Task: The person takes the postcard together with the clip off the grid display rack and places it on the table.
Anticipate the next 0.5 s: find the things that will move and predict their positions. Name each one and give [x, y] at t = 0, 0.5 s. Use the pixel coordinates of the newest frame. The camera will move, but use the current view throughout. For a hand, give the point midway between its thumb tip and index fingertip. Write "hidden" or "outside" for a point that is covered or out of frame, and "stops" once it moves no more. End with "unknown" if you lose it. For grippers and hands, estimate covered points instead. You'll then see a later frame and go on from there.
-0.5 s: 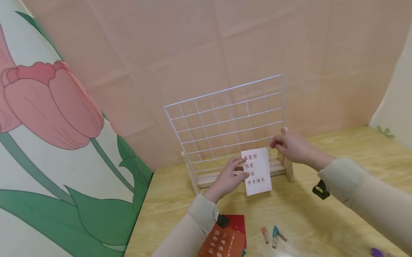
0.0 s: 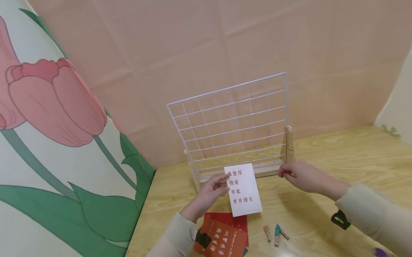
white postcard with red writing: [243, 189] [231, 215]
left hand: [237, 182] [223, 204]
right hand: [289, 177] [301, 213]

